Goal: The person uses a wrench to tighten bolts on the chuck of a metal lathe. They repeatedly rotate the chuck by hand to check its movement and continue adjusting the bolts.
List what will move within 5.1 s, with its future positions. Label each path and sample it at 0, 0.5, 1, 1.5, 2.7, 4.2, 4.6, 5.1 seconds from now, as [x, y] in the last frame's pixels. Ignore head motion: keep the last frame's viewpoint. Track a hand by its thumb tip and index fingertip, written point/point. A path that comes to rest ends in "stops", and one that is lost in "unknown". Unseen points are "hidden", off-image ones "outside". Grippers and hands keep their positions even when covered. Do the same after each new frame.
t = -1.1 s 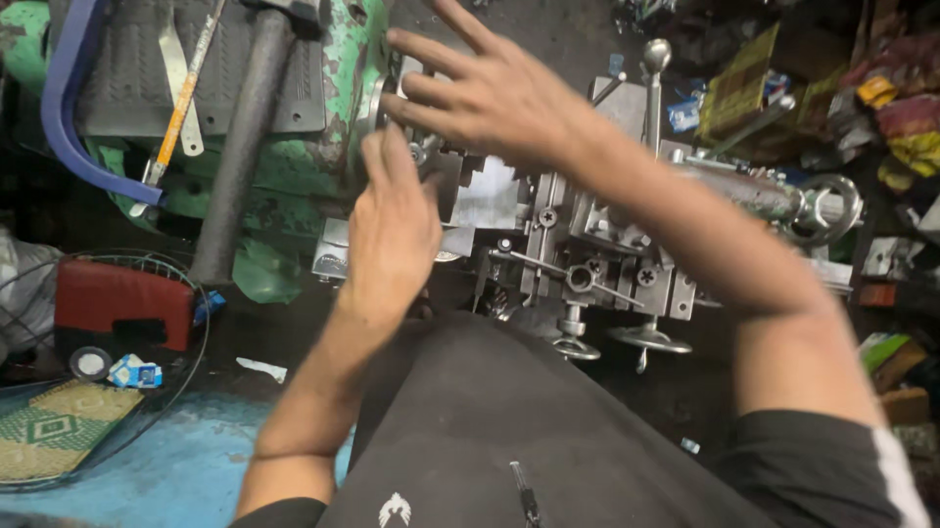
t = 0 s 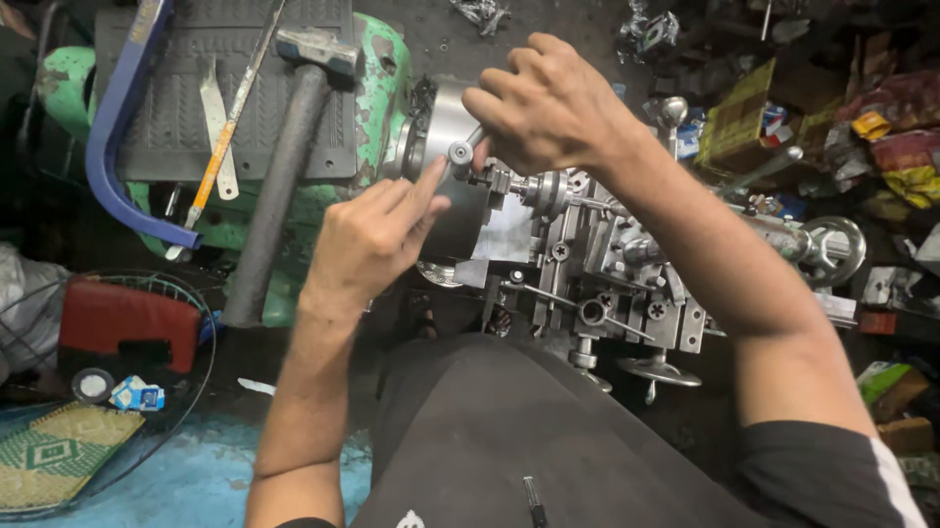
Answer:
steel T-handle chuck wrench: [463, 151] [470, 81] [478, 78] [473, 97] [776, 294] [790, 282] stops
small steel crankshaft workpiece: [543, 192] [545, 196] [545, 196] [545, 196] [545, 196] [547, 203] [546, 202] [544, 219]
chrome ball-ended tool post lever: [673, 144] [673, 144] [673, 144] [673, 144] [673, 144] [758, 250] stops
left hand: [441, 203]/[445, 157] [472, 111]/[433, 120] unknown
right hand: [462, 157]/[513, 112] [492, 100]/[499, 89] [495, 103]/[500, 86] [479, 117]/[465, 73] [771, 281]/[784, 281] [730, 258]/[776, 255] [731, 258]/[772, 255] [732, 259]/[784, 257]

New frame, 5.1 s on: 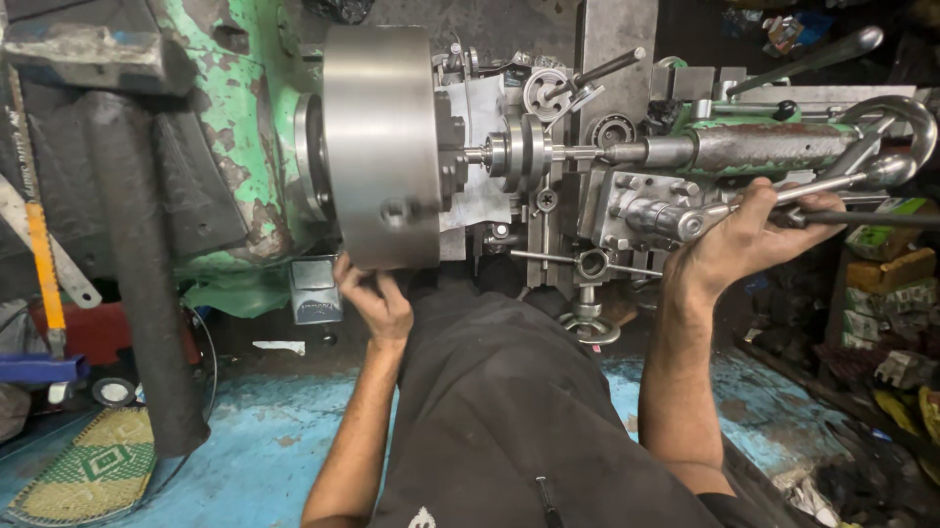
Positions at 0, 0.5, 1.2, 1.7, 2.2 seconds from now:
steel T-handle chuck wrench: [837, 217] [844, 213] [844, 210] [843, 207] [864, 226]
left hand: [381, 267]/[361, 258] [336, 65]/[276, 11] [398, 263]/[384, 256] [369, 265]/[351, 260] [360, 173]/[326, 170]
right hand: [764, 191]/[834, 182] [757, 187]/[821, 177] [762, 184]/[833, 173] [757, 184]/[837, 173] [797, 204]/[834, 204]

